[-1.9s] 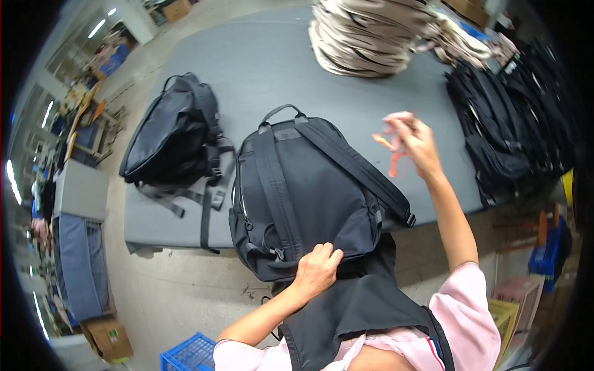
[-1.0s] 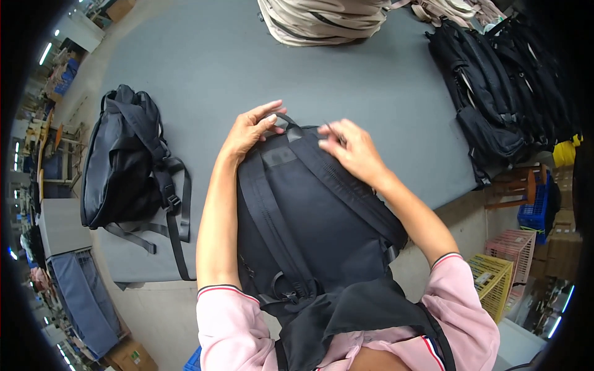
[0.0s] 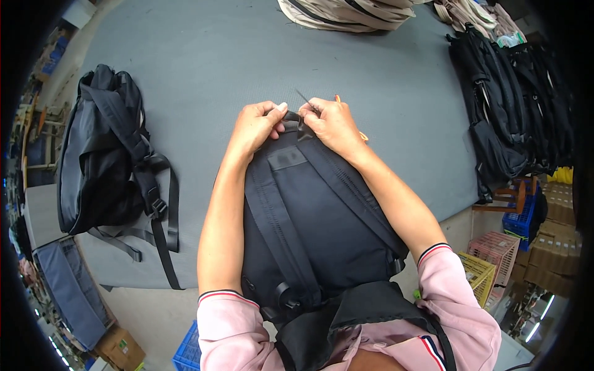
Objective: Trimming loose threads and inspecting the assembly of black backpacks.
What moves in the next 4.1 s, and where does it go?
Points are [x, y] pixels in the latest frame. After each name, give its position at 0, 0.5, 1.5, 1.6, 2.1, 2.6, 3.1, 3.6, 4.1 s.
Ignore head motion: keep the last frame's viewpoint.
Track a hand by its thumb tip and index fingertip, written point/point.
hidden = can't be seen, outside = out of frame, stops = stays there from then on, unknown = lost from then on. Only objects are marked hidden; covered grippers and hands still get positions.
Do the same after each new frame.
black backpack: [318, 215] [317, 215] [317, 212] [316, 211] [314, 210] [312, 208] stops
thread snips with orange cord: [309, 103] [294, 115] [332, 98] [323, 109] [313, 121] [318, 119] [321, 117] [310, 115] [313, 119]
left hand: [286, 107]/[285, 121] [282, 108]/[286, 116] [278, 107]/[284, 114] [278, 110]/[284, 113] [276, 121]/[285, 111] [275, 121]/[283, 112] [286, 102]/[287, 113] stops
right hand: [305, 113]/[304, 114] [295, 120]/[301, 111] [314, 105]/[321, 110] [315, 113]/[322, 106] [320, 126]/[309, 113] [312, 125]/[308, 113] [307, 130]/[305, 117] [323, 118]/[310, 107] [316, 128]/[303, 113]

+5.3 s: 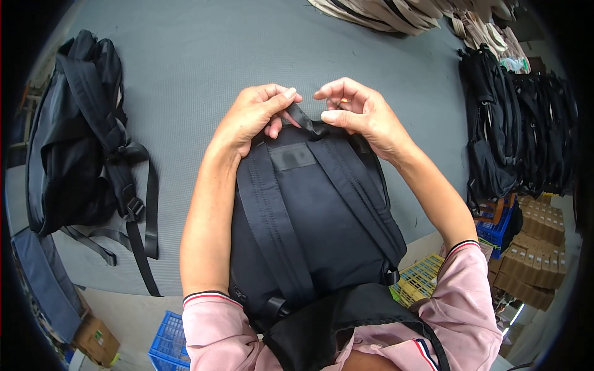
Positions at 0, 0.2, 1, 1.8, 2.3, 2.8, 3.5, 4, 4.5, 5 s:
thread snips with orange cord: [338, 105] [318, 104] [314, 118] [338, 113] [324, 113] [332, 104] [273, 99] [294, 107] [284, 112] [339, 88]
left hand: [295, 90]/[299, 101] [295, 90]/[299, 100] [298, 92]/[300, 99] [298, 89]/[299, 95] [300, 92]/[301, 96] [245, 75]/[260, 80] [258, 126]/[241, 120] [261, 128]/[268, 124] [260, 128]/[269, 125] [252, 147]/[240, 126]
right hand: [323, 120]/[316, 106] [309, 114]/[306, 101] [314, 119]/[315, 111] [338, 119]/[335, 102] [335, 114]/[326, 103] [312, 110]/[308, 90] [279, 102]/[276, 93] [298, 111]/[293, 95] [295, 114]/[289, 105] [328, 101]/[335, 86]

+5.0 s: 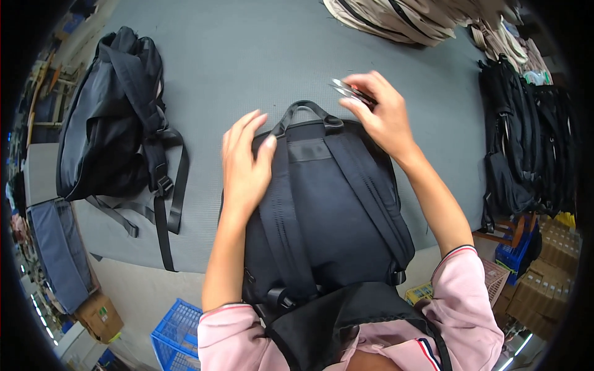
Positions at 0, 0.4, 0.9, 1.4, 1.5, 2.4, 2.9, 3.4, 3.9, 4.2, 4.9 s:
black backpack: [320, 209] [321, 214] [319, 224] [322, 224] [322, 225] [317, 242] [330, 288] [330, 283] [332, 277] [335, 275] [329, 283]
thread snips with orange cord: [353, 93] [388, 157] [390, 169] [389, 189] [399, 215] [344, 228] [336, 230] [332, 287] [343, 291] [330, 288] [323, 295]
left hand: [275, 140]/[267, 122] [278, 210]/[258, 175] [278, 227]/[264, 190] [277, 233]/[258, 194] [279, 250]/[251, 210] [266, 156]/[255, 140] [308, 304]/[299, 277] [310, 308]/[297, 283] [311, 312]/[298, 282] [320, 315]/[304, 284] [315, 323]/[299, 293]
right hand: [343, 104]/[350, 92] [368, 166]/[377, 149] [372, 179]/[376, 161] [371, 202]/[378, 183] [382, 226]/[389, 206] [338, 216]/[346, 205] [303, 257]/[304, 236] [316, 290]/[309, 280] [335, 300]/[341, 293] [329, 293]/[334, 284] [326, 297]/[329, 292]

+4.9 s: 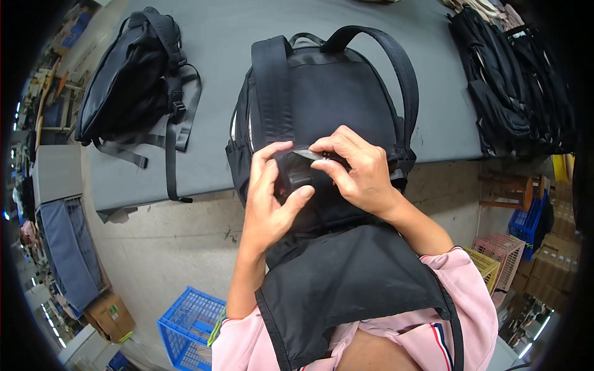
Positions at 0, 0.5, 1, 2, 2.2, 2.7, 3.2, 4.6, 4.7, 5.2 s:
black backpack: [321, 135] [324, 140] [327, 143] [328, 143] [327, 141] [325, 142] [323, 145] [318, 147] [319, 146] [319, 104]
thread snips with orange cord: [317, 156] [309, 133] [324, 126] [319, 176] [336, 171] [321, 177] [329, 177] hidden hidden [364, 170]
left hand: [313, 189]/[294, 159] [293, 168]/[311, 168] [317, 206]/[311, 193] [293, 191]/[295, 175] [291, 188]/[295, 173] [291, 192]/[296, 177] [291, 191]/[296, 176] [261, 197]/[259, 195] [259, 187]/[261, 194] [231, 148]/[236, 144]
right hand: [322, 161]/[323, 148] [296, 142]/[282, 130] [308, 135]/[310, 126] [332, 179]/[325, 166] [337, 177]/[335, 162] [333, 180]/[325, 165] [335, 184]/[329, 167] [336, 220]/[320, 206] [330, 219]/[319, 207] [352, 188]/[351, 184]

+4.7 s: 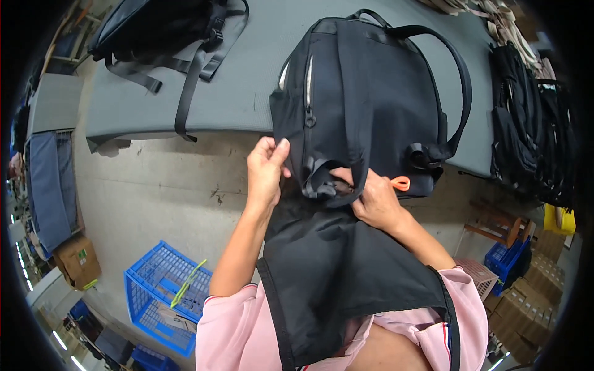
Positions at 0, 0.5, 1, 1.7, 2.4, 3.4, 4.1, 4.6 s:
black backpack: [360, 111] [377, 69] [379, 71] [388, 70] [381, 66] [387, 76] [374, 54] [384, 62]
thread snips with orange cord: hidden [403, 145] [405, 165] [395, 128] [389, 158] [399, 160] [389, 150] [365, 166]
left hand: [285, 137]/[284, 145] [268, 87]/[272, 86] [357, 157]/[373, 176] [358, 149]/[362, 138] [356, 158]/[362, 134] [362, 157]/[352, 123] [359, 149]/[353, 121] [308, 117]/[316, 98]
right hand: [351, 189]/[343, 173] [389, 159]/[387, 155] [389, 173]/[386, 176] [373, 134]/[371, 126] [383, 160]/[391, 137] [394, 162]/[405, 151] [395, 158]/[401, 151] [369, 163]/[370, 151]

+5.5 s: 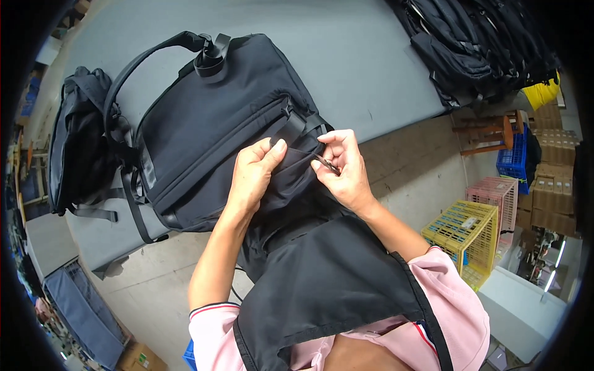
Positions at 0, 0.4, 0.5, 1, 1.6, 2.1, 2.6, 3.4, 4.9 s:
black backpack: [232, 134] [232, 133] [232, 133] [212, 148] [213, 170] [218, 165] [220, 141] [213, 144] [224, 135]
thread snips with orange cord: [328, 164] [336, 161] [333, 167] [307, 201] [340, 138] [297, 104] [320, 123] [296, 114] [322, 82]
left hand: [284, 141]/[290, 155] [282, 148]/[290, 152] [279, 156]/[284, 160] [250, 215]/[258, 209] [238, 251]/[242, 261] [257, 101]/[245, 84] [261, 101]/[255, 118] [259, 106]/[253, 118] [256, 126]/[259, 115]
right hand: [314, 163]/[322, 139] [320, 165]/[317, 140] [321, 166]/[311, 142] [291, 189]/[292, 179] [320, 140]/[321, 144] [277, 113]/[286, 100] [297, 137]/[292, 113] [313, 117]/[302, 98] [305, 96]/[302, 64]

